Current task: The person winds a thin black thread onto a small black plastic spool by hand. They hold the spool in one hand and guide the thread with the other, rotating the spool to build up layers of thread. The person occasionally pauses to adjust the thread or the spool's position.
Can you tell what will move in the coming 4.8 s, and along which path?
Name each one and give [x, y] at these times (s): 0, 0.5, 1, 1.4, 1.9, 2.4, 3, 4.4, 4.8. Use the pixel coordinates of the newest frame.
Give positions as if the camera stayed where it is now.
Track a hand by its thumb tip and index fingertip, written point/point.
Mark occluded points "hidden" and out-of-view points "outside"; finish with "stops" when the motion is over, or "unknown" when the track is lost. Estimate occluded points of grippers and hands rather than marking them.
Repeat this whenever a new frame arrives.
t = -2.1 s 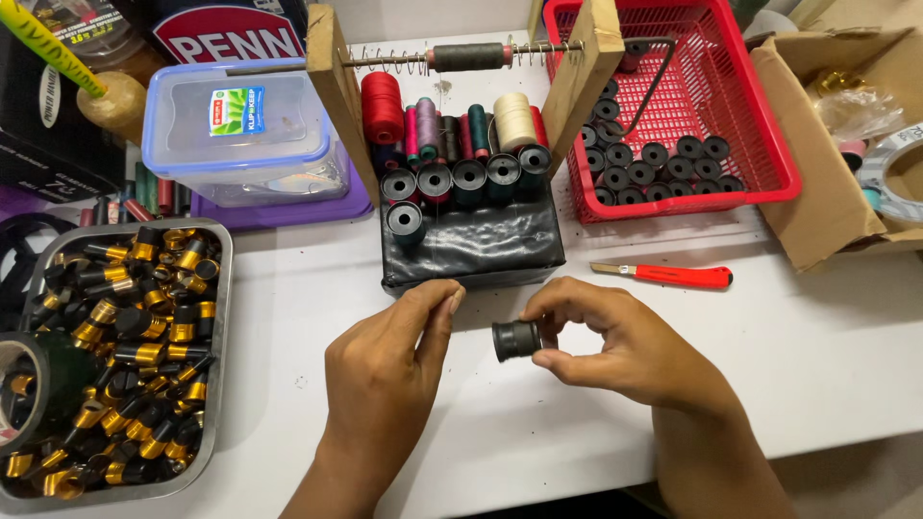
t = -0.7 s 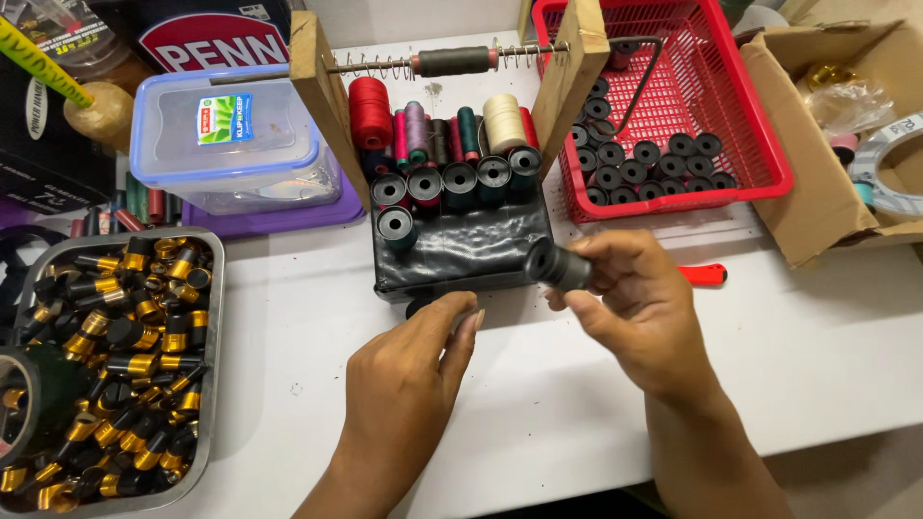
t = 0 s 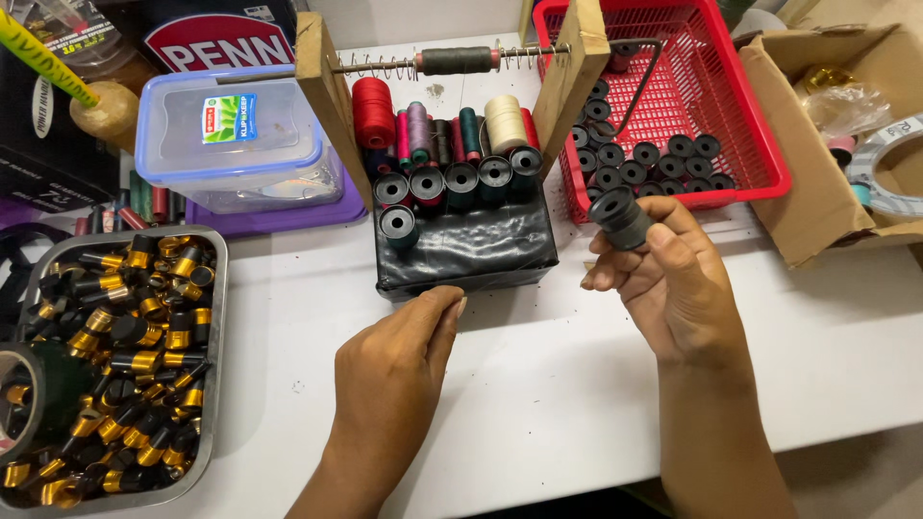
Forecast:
small black plastic spool: [622, 219] [594, 295] [532, 363] [511, 305] [540, 257] [556, 243] [544, 262] [528, 272] [544, 255]
thin black thread: hidden hidden [480, 342] [461, 292] [486, 275] [502, 275] [498, 287] [483, 283] [495, 279]
left hand: [450, 308]/[455, 305] [443, 300]/[446, 292] [415, 292]/[419, 282] [411, 293]/[416, 283] [442, 306]/[448, 301] [459, 313]/[467, 306] [462, 312]/[470, 306] [441, 313]/[447, 313] [451, 319]/[460, 321]
right hand: [655, 234]/[636, 217] [634, 293]/[591, 281] [558, 365]/[531, 334] [528, 324]/[515, 297] [551, 284]/[550, 254] [563, 273]/[576, 235] [572, 276]/[567, 252] [538, 303]/[543, 272] [549, 287]/[556, 255]

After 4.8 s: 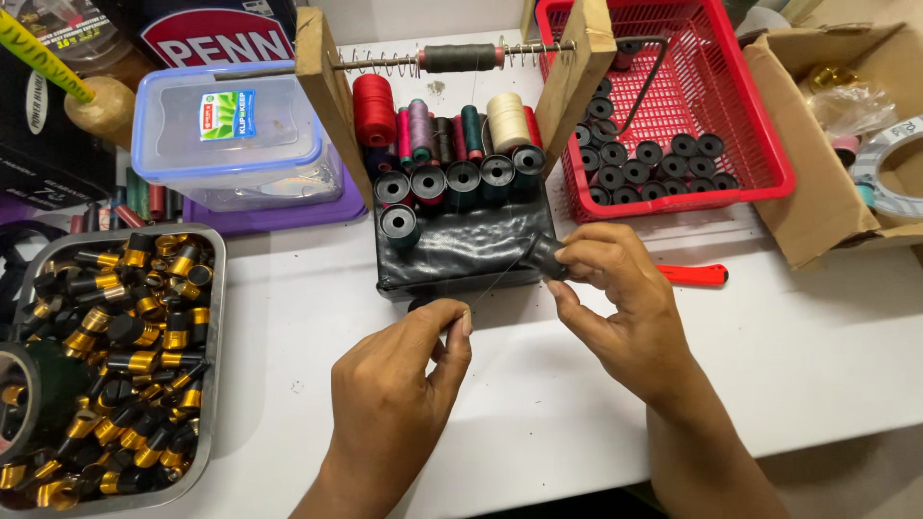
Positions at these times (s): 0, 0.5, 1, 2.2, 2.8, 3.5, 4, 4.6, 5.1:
small black plastic spool: [548, 257] [561, 249] [550, 262] [499, 387] [528, 268] [552, 251] [546, 265] [538, 350] [506, 323]
thin black thread: [498, 281] [510, 278] [505, 286] [462, 351] [481, 281] [498, 275] [499, 286] [478, 297] [460, 306]
left hand: [454, 321]/[462, 323] [463, 320]/[472, 322] [471, 319]/[479, 315] [424, 297]/[423, 264] [439, 312]/[448, 309] [453, 311]/[465, 311] [467, 309]/[469, 304] [465, 314]/[477, 286] [420, 301]/[414, 287]
right hand: [552, 289]/[560, 257] [558, 282]/[580, 243] [562, 283]/[570, 255] [521, 403]/[512, 373] [529, 296]/[546, 264] [552, 283]/[578, 252] [576, 281]/[569, 260] [575, 357]/[543, 327] [522, 351]/[520, 317]

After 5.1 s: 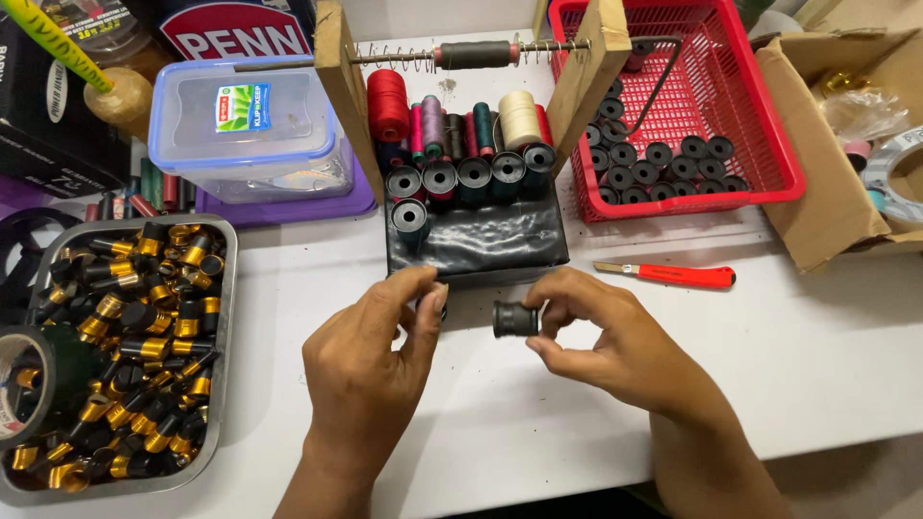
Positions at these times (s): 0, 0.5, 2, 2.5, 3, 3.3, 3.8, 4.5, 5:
small black plastic spool: [516, 319] [542, 265] [575, 248] [565, 259] [548, 281] [546, 290] [525, 390] [532, 283] [553, 263]
thin black thread: [472, 300] [497, 280] [531, 280] [523, 279] [508, 305] [499, 321] [483, 348] [486, 289] [506, 282]
left hand: [434, 293]/[428, 279] [456, 307]/[465, 312] [496, 315]/[500, 317] [500, 314]/[498, 294] [492, 312]/[494, 277] [491, 311]/[492, 276] [452, 295]/[455, 258] [447, 308]/[453, 310] [465, 314]/[474, 325]
right hand: [532, 346]/[530, 313] [548, 294]/[557, 262] [566, 275]/[586, 236] [577, 275]/[573, 247] [575, 278]/[549, 284] [575, 284]/[550, 294] [546, 405]/[527, 371] [533, 308]/[540, 277] [551, 287]/[566, 251]

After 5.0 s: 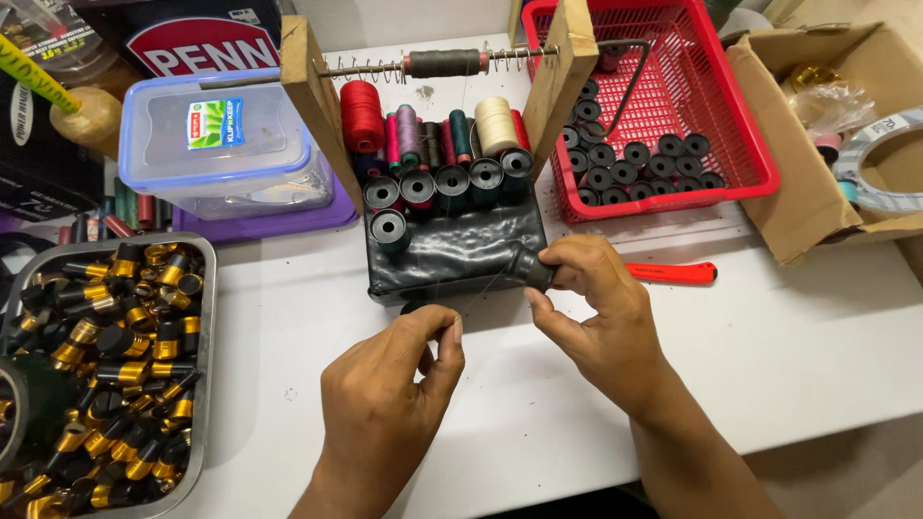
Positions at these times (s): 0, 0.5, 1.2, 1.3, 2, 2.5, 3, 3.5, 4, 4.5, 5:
small black plastic spool: [531, 268] [550, 257] [543, 257] [540, 264] [525, 296] [508, 394] [509, 289] [529, 271] [541, 261] stops
thin black thread: [485, 290] [504, 289] [500, 282] [498, 282] [480, 326] [466, 360] [461, 297] [483, 291] [496, 287] stops
left hand: [443, 324]/[452, 335] [464, 327]/[470, 331] [476, 324]/[476, 302] [476, 324]/[476, 299] [469, 318]/[471, 280] [429, 302]/[427, 265] [424, 316]/[429, 315] [439, 325]/[448, 332] [456, 329]/[465, 336] [468, 330]/[474, 331] [475, 329]/[478, 315]
right hand: [531, 292]/[543, 256] [544, 280]/[559, 247] [542, 284]/[557, 248] [543, 285]/[550, 257] [552, 292]/[533, 294] [527, 409]/[508, 375] [512, 315]/[516, 280] [527, 295]/[539, 258] [540, 283]/[547, 255] [541, 286]/[556, 248] [539, 288]/[555, 248]

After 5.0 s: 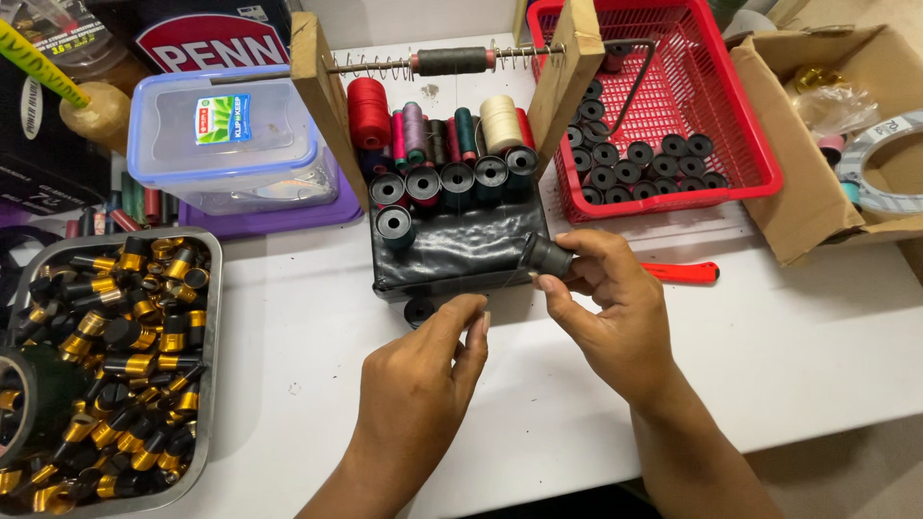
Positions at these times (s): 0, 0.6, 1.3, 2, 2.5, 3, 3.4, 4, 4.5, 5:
small black plastic spool: [548, 257] [538, 266] [535, 283] [504, 383] [520, 281] [533, 265] [549, 257] [555, 255] [545, 269] [539, 287]
thin black thread: [506, 283] hidden hidden [468, 349] [476, 293] [488, 289] [501, 282] [507, 279] hidden hidden
left hand: [479, 324]/[481, 309] [481, 324]/[473, 276] [481, 326]/[478, 272] [423, 298]/[406, 257] [439, 321]/[445, 324] [449, 326]/[455, 328] [460, 325]/[466, 329] [472, 320]/[475, 308] [477, 320]/[472, 275] [472, 321]/[470, 267]
right hand: [543, 284]/[558, 245] [548, 284]/[550, 256] [554, 287]/[544, 274] [520, 404]/[507, 371] [521, 307]/[528, 273] [534, 290]/[548, 256] [543, 282]/[567, 244] [554, 282]/[575, 245] [563, 283]/[560, 260] [570, 293]/[549, 275]

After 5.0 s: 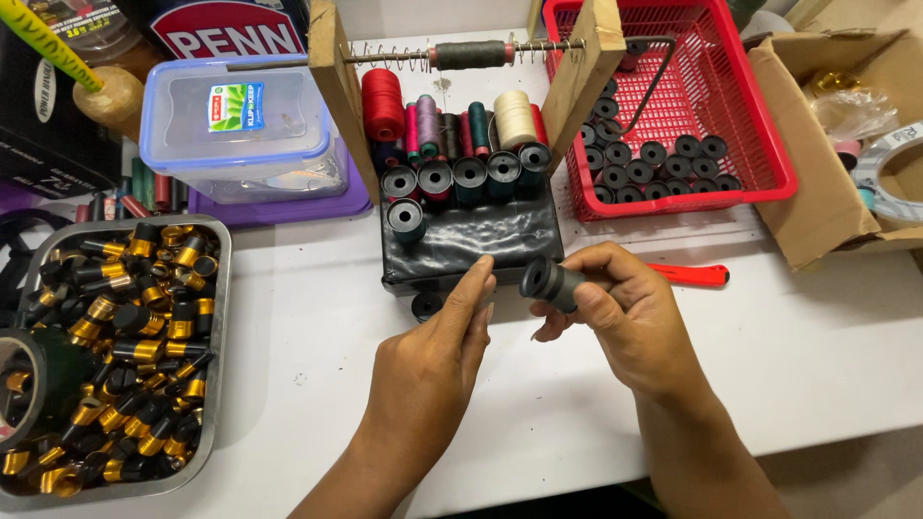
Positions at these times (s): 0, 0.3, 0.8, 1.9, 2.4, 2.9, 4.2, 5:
small black plastic spool: [552, 284] [533, 337] [525, 299] [560, 260] [566, 262] [552, 271] [524, 383] [540, 270]
thin black thread: hidden hidden [478, 293] [509, 279] [515, 279] hidden [483, 353] [496, 285]
left hand: [483, 316]/[483, 262] [478, 313]/[477, 257] [442, 309]/[447, 305] [467, 315]/[473, 317] [474, 317]/[480, 310] [484, 317]/[482, 285] [464, 303]/[456, 259] [460, 318]/[466, 322]
right hand: [584, 291]/[562, 272] [566, 344]/[540, 321] [525, 326]/[535, 294] [552, 288]/[582, 252] [563, 289]/[585, 258] [573, 285]/[570, 265] [544, 388]/[528, 359] [540, 295]/[557, 264]

